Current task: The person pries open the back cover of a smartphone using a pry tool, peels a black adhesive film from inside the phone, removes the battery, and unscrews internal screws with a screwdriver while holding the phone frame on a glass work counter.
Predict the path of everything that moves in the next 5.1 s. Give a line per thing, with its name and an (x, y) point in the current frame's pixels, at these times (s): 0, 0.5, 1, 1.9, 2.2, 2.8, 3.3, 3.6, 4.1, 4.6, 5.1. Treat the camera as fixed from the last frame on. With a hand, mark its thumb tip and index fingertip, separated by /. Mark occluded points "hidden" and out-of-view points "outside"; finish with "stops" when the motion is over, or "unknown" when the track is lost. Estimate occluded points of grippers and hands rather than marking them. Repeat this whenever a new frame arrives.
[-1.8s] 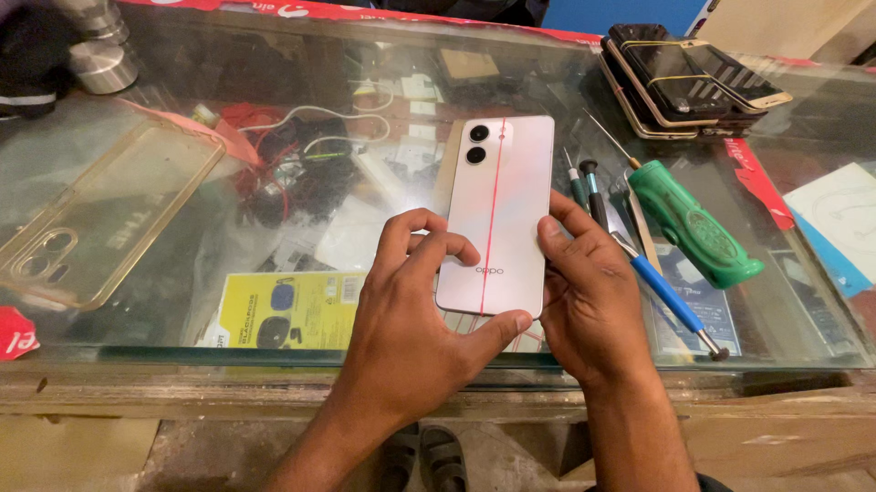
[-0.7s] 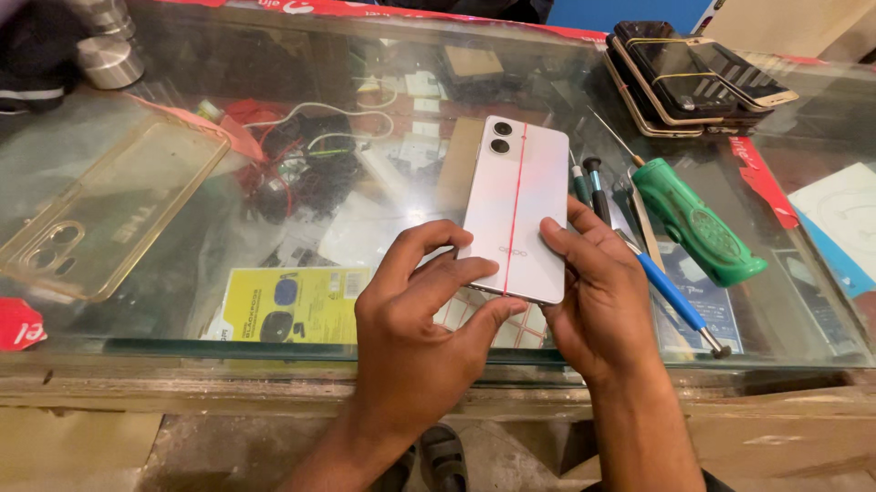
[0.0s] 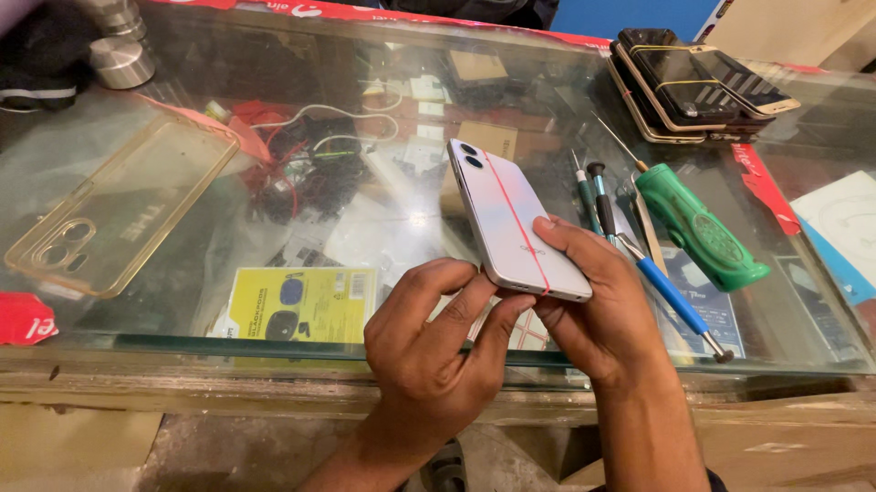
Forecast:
white Oppo smartphone: (515, 221) (505, 234) (507, 232) (488, 250) (489, 251) (492, 247) (495, 232) (467, 248) (447, 269) stops
phone back cover: (515, 221) (505, 234) (507, 232) (488, 250) (489, 251) (492, 247) (495, 232) (467, 248) (447, 269) stops
red rubber band: (515, 219) (501, 228) (507, 231) (383, 239) (336, 229) (313, 230) (290, 230) stops
curved metal tweezers: (647, 228) (647, 228) (647, 228) (647, 228) (647, 228) (647, 228) (647, 228) (647, 228) (647, 228) (647, 228) (634, 214)
blue-handled pry tool: (671, 294) (671, 294) (671, 294) (671, 294) (671, 294) (671, 294) (671, 294) (671, 294) (671, 294) (654, 267) (664, 285)
left hand: (521, 298)/(498, 275) (516, 302)/(503, 289) (495, 313)/(487, 304) (374, 251)/(364, 247) (325, 237)/(309, 229) (281, 214)/(269, 186) (503, 303)/(455, 210) (464, 264)/(429, 184) (437, 246)/(424, 184) (438, 244)/(419, 177) (441, 243)/(421, 177)
right hand: (554, 223)/(527, 222) (545, 236)/(514, 216) (546, 236)/(520, 212) (520, 260)/(501, 207) (521, 262)/(505, 210) (525, 258)/(510, 206) (557, 242)/(528, 190) (524, 274)/(500, 216) (638, 281)/(659, 254) (650, 276)/(670, 262) (649, 224)/(653, 211)

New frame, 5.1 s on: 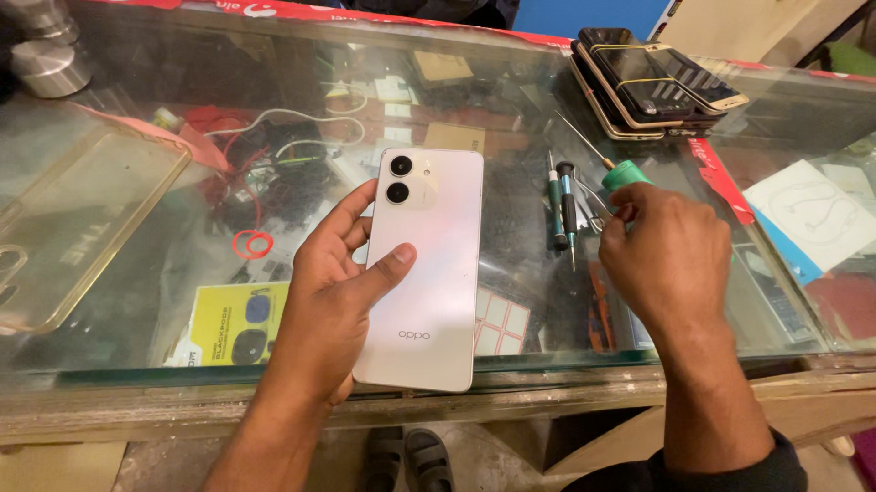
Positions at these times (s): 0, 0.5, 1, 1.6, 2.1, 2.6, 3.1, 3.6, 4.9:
white Oppo smartphone: (420, 268) (424, 266) (423, 266) (423, 282) (423, 299) (423, 299) (426, 302) (433, 311) (434, 310)
phone back cover: (420, 268) (424, 266) (423, 266) (423, 282) (423, 299) (423, 299) (426, 302) (433, 311) (434, 310)
curved metal tweezers: (602, 212) (661, 171) (622, 277) (582, 274) (582, 271) (576, 274) (570, 272) (597, 270) (587, 267)
blue-handled pry tool: (633, 279) (648, 304) stops
left hand: (413, 249)/(389, 181) (415, 248)/(387, 178) (420, 250)/(383, 175) (401, 270)/(391, 196) (403, 287)/(386, 217) (406, 285)/(388, 216) (424, 264)/(412, 193) (437, 277)/(426, 197) (437, 275)/(429, 197)
right hand: (616, 219)/(619, 206) (684, 216)/(683, 168) (586, 323)/(607, 248) (569, 245)/(540, 232) (573, 247)/(538, 231) (563, 248)/(531, 234) (560, 246)/(527, 234) (590, 243)/(556, 225) (578, 245)/(544, 230)

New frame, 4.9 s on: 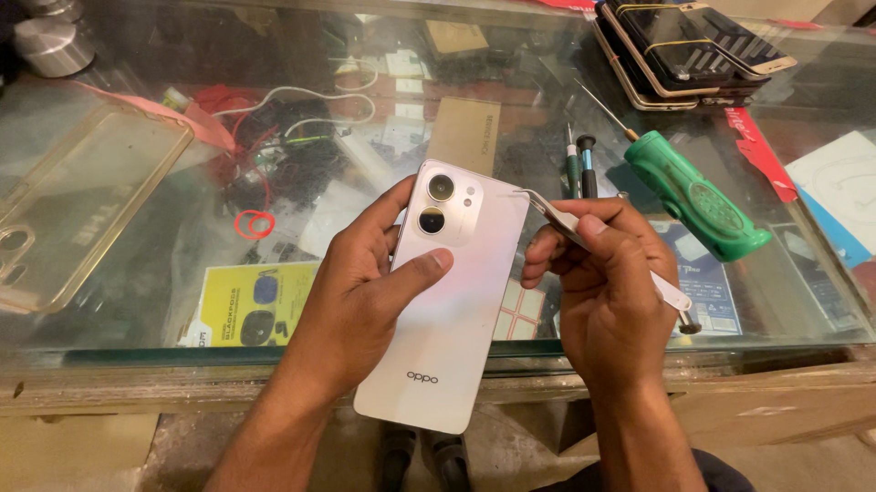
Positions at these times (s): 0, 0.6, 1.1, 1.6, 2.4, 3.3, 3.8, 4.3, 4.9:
white Oppo smartphone: (443, 292) (445, 296) (447, 297) (456, 297) (451, 305) (476, 299) (486, 308) (498, 301) (506, 269)
phone back cover: (443, 292) (445, 296) (447, 297) (455, 297) (447, 298) (438, 297) (423, 289) (377, 312) (408, 225)
curved metal tweezers: (605, 247) (608, 252) (614, 248) (611, 247) (630, 246) (590, 285) (603, 285) (613, 276) (614, 263)
left hand: (446, 257)/(439, 175) (450, 261)/(442, 179) (449, 259)/(445, 174) (528, 311)/(411, 161) (515, 295)/(387, 150) (499, 287)/(384, 155) (442, 280)/(419, 251) (350, 272)/(339, 262) (358, 227)/(368, 204)
right hand: (598, 225)/(561, 209) (573, 229)/(571, 211) (581, 227)/(589, 215) (578, 224)/(591, 215) (660, 208)/(596, 200) (511, 272)/(514, 215) (518, 280)/(518, 217) (533, 268)/(529, 213) (547, 239)/(545, 190)

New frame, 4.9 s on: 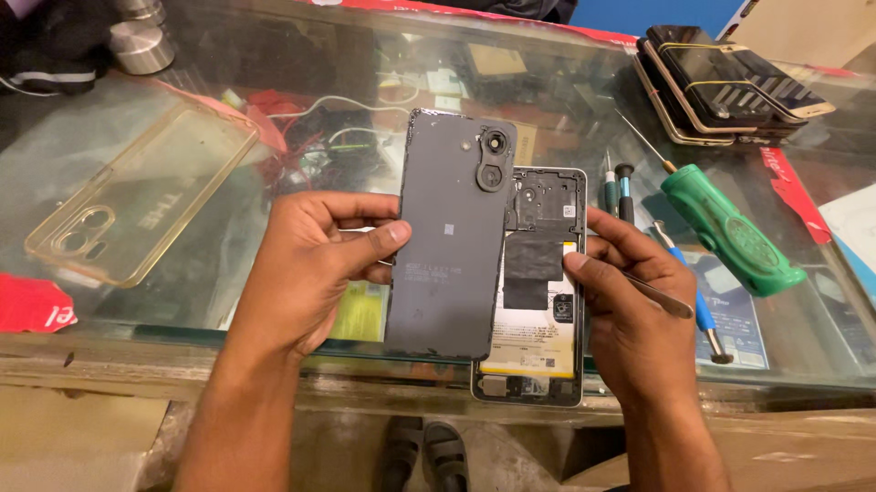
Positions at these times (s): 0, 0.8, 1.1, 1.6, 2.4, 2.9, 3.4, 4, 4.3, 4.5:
white Oppo smartphone: (535, 286) (542, 270) (541, 271) (537, 269) (533, 269) (532, 268) (527, 267) (519, 262) stops
phone back cover: (449, 235) (418, 212) (391, 225) (353, 210) (338, 198) (326, 224) stops
curved metal tweezers: (643, 288) (645, 281) (643, 281) (638, 282) (633, 282) (632, 283) (627, 279) stops
left hand: (400, 233)/(409, 212) (373, 216)/(384, 192) (347, 215)/(343, 184) (309, 200)/(313, 185) (382, 267)/(368, 259) (504, 275)/(470, 192) (501, 280)/(470, 192) (496, 273)/(466, 192) stops
right hand: (578, 259)/(578, 213) (591, 246)/(593, 202) (586, 248)/(589, 205) (582, 249)/(586, 204) (578, 251)/(584, 202) (577, 251)/(583, 203) (571, 249)/(576, 203) stops

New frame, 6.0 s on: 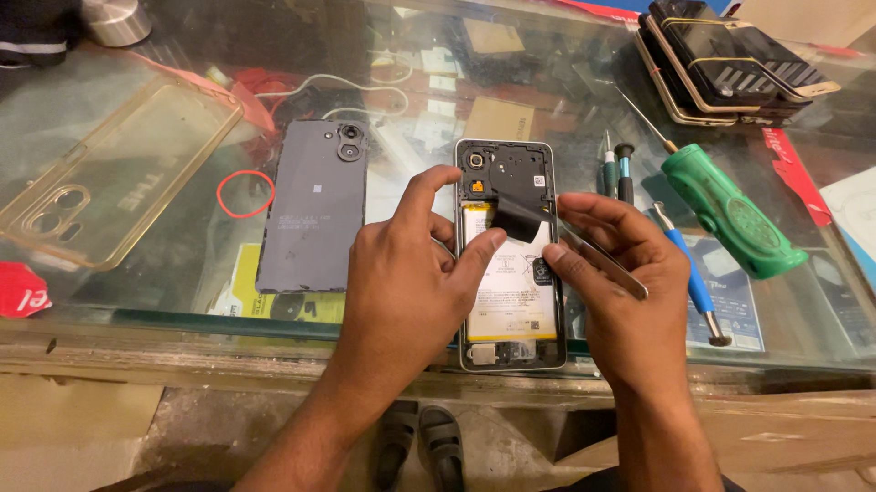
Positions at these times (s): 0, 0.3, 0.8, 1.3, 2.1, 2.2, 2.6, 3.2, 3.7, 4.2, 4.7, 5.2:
white Oppo smartphone: (509, 254) (509, 253) (515, 258) (512, 263) (500, 263) (502, 264) (504, 263) (522, 283) (529, 290) stops
curved metal tweezers: (608, 267) (606, 265) (603, 263) (592, 244) (586, 252) (595, 246) (618, 230) (592, 240) (587, 247) (580, 253) (572, 262) (595, 240)
left hand: (496, 239)/(455, 176) (494, 231)/(472, 223) (482, 246)/(498, 183) (480, 252)/(484, 193) (478, 254)/(462, 203) (472, 258)/(473, 199) (466, 250)/(482, 222) (484, 279)/(470, 195) (498, 291)/(474, 179) (497, 289)/(466, 175) (497, 289)/(461, 174) (495, 293)/(465, 180)
right hand: (553, 253)/(567, 202) (554, 254)/(560, 215) (558, 259)/(548, 214) (584, 237)/(567, 210) (546, 256)/(549, 216) (562, 243)/(562, 206) (585, 221)/(588, 187) (563, 250)/(569, 220) (549, 259)/(556, 230) (539, 258)/(540, 248) (535, 260)/(531, 249) (555, 241)/(556, 233)

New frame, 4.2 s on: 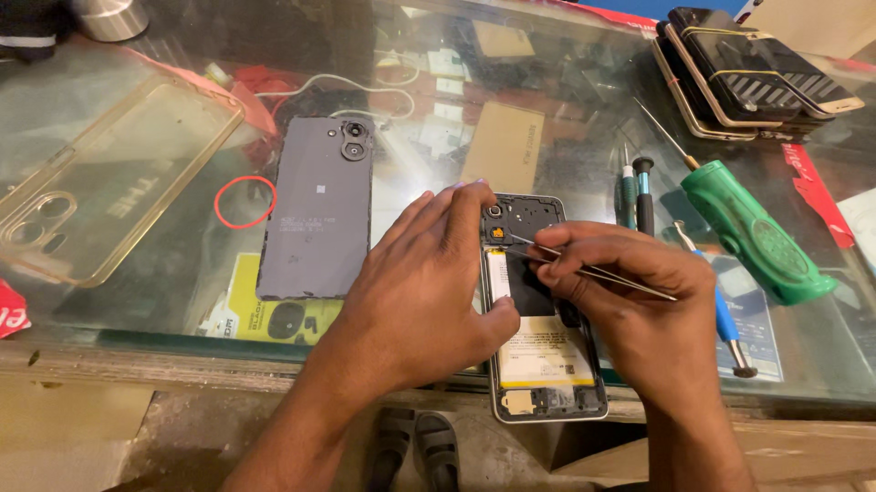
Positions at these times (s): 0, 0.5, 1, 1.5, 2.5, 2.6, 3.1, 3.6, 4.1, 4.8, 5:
curved metal tweezers: (594, 269) (586, 279) (611, 257) (670, 282) (661, 276) (662, 275) (670, 277) (654, 272) (646, 270) (622, 294) (612, 301)
left hand: (506, 304)/(476, 185) (506, 305)/(471, 183) (503, 308)/(475, 190) (502, 312)/(515, 223) (517, 264)/(511, 208) (515, 265)/(523, 207) (504, 241)/(521, 213) (516, 237)/(522, 212) (530, 251)/(522, 210) (538, 281)/(505, 192) (538, 277)/(506, 188)
right hand: (550, 274)/(552, 263) (546, 276)/(543, 264) (567, 256)/(569, 248) (640, 265)/(642, 245) (632, 260)/(632, 244) (634, 260)/(634, 242) (641, 273)/(645, 256) (617, 274)/(625, 256) (605, 270)/(613, 254) (588, 286)/(586, 276) (586, 292)/(584, 277)

